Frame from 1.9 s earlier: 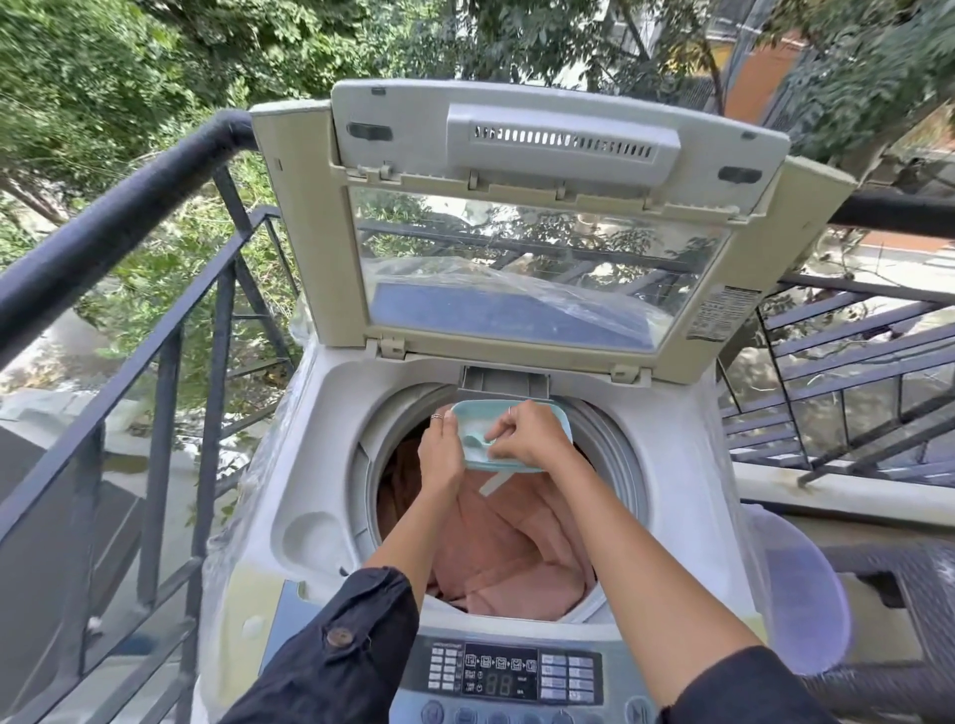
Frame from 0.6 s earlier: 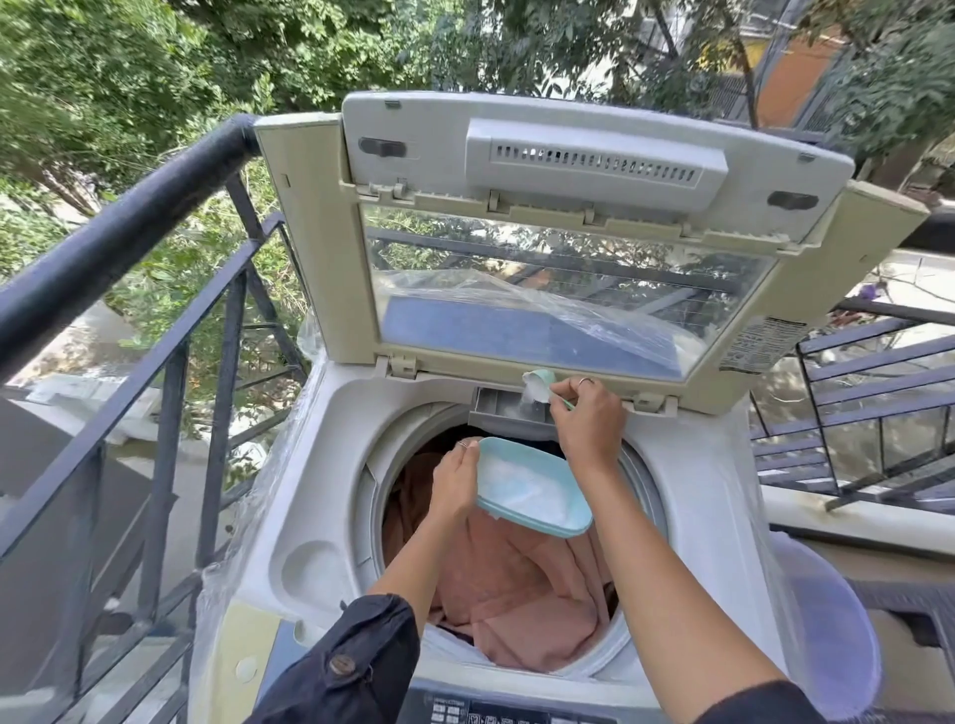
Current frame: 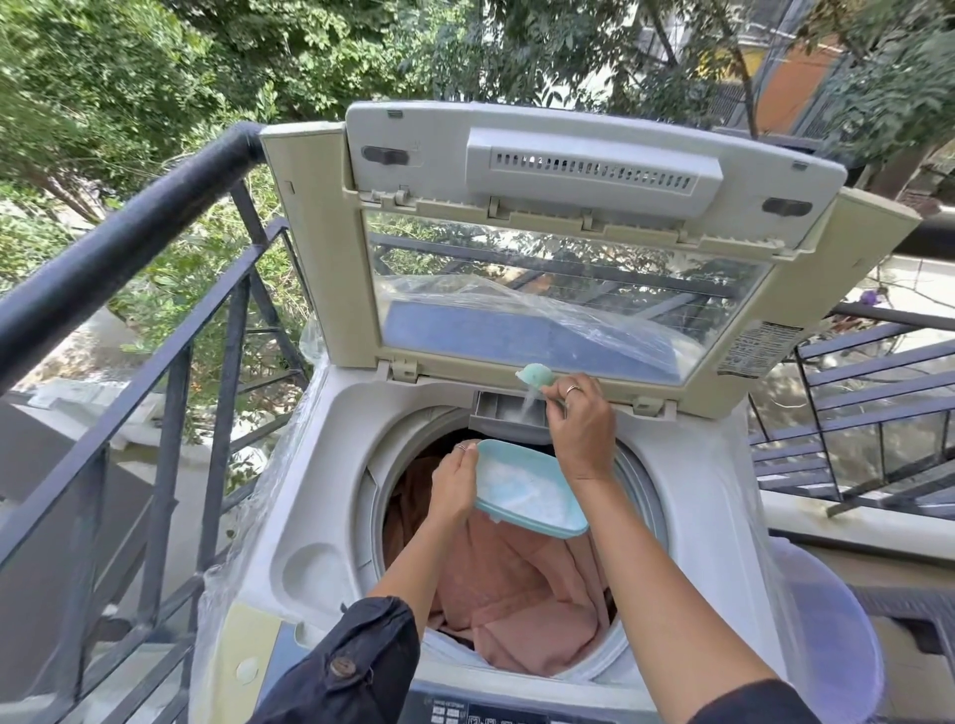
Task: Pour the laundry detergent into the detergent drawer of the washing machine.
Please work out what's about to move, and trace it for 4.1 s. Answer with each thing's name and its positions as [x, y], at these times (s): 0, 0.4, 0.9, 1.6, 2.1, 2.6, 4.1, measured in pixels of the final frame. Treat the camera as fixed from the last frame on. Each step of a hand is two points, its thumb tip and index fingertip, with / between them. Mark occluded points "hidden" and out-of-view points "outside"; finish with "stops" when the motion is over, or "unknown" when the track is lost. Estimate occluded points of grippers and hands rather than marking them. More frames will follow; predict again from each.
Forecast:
teal detergent tub: [527, 490] [527, 488] [530, 478] [586, 482] [764, 558] outside outside
small mint plastic scoop: [537, 378] [539, 373] [519, 443] outside stops
left hand: [470, 445]/[483, 448] [471, 444]/[483, 443] [467, 441]/[480, 442] [519, 446]/[522, 457] [705, 507]/[701, 531] outside outside
right hand: [547, 406]/[548, 402] [551, 399]/[552, 399] [537, 444]/[537, 438] [686, 480]/[672, 489] [909, 589]/[878, 588] outside outside

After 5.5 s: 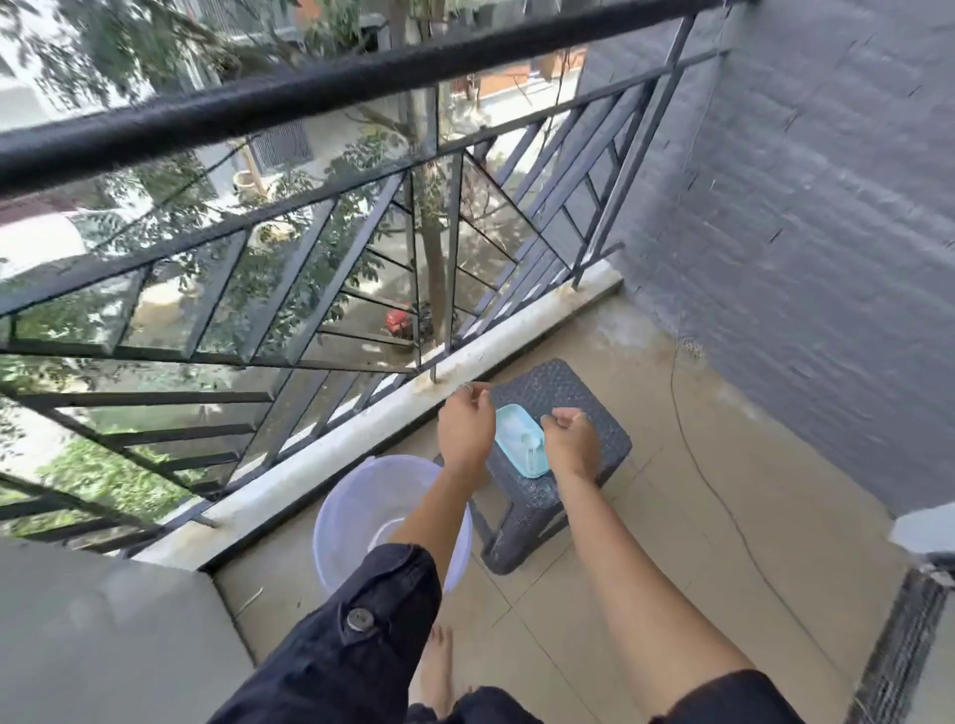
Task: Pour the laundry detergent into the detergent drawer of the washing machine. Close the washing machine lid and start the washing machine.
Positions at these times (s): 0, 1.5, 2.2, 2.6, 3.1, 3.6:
left hand: [481, 394]/[490, 390] outside outside outside outside outside
right hand: [549, 418]/[550, 415] outside outside outside outside outside

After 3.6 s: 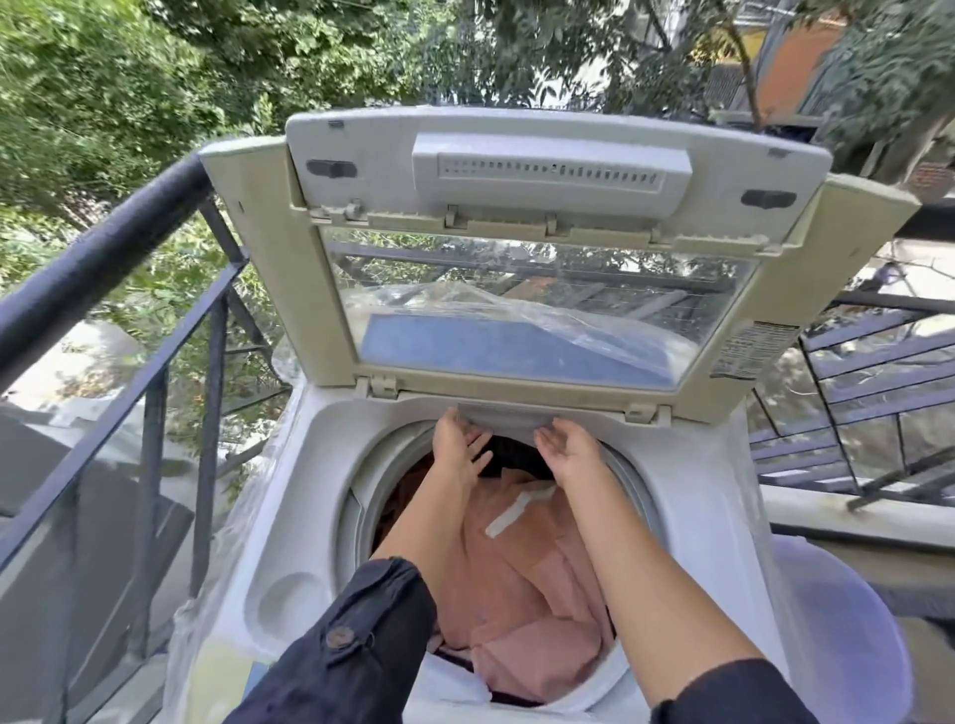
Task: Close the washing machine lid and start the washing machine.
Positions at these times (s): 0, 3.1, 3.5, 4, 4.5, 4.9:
washing machine lid: [534, 276] hidden [542, 375] [521, 461] [502, 544] [501, 535]

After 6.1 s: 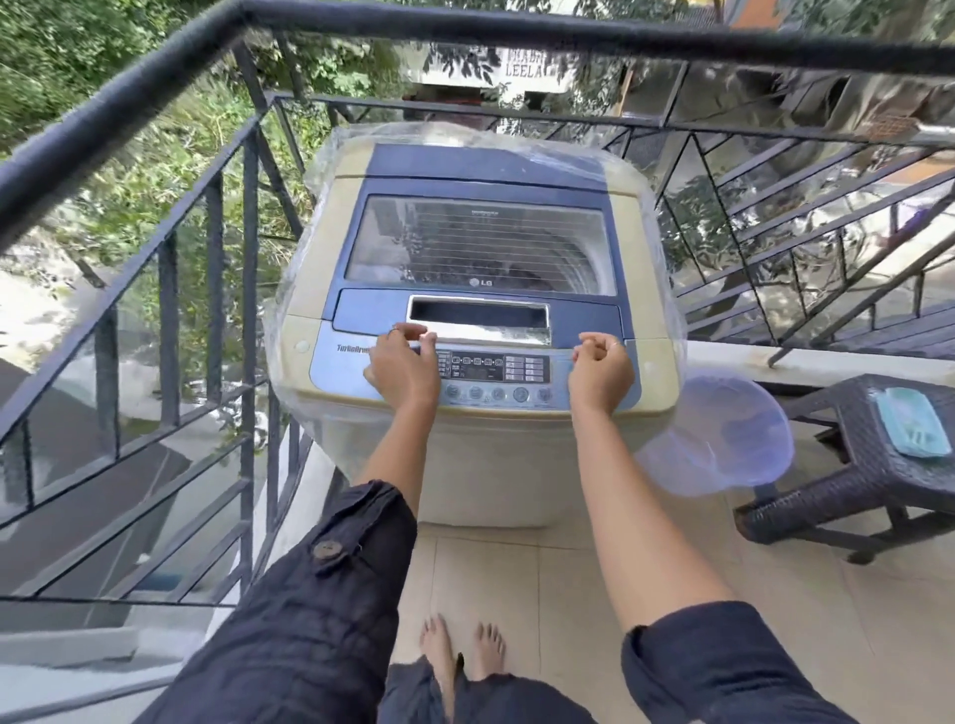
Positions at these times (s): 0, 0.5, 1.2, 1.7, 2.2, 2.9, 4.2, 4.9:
left hand: [425, 329]/[421, 333] [414, 327]/[417, 321] [434, 326]/[435, 313] stops
right hand: [593, 349]/[579, 341] [612, 405]/[612, 369] [592, 422]/[614, 378] [587, 415]/[612, 372] [586, 408]/[620, 365] [591, 412]/[624, 368] [574, 379]/[576, 344] [577, 378]/[577, 345]

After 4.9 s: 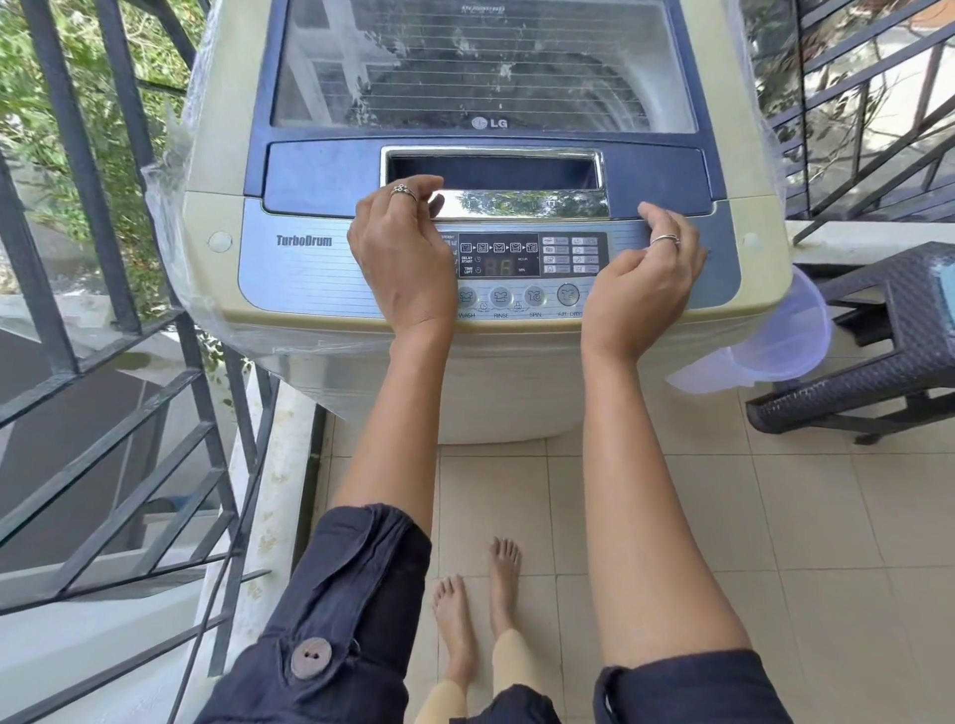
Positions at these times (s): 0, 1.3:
left hand: [417, 211]/[436, 184] [427, 179]/[409, 133]
right hand: [655, 265]/[653, 212] [604, 209]/[608, 171]

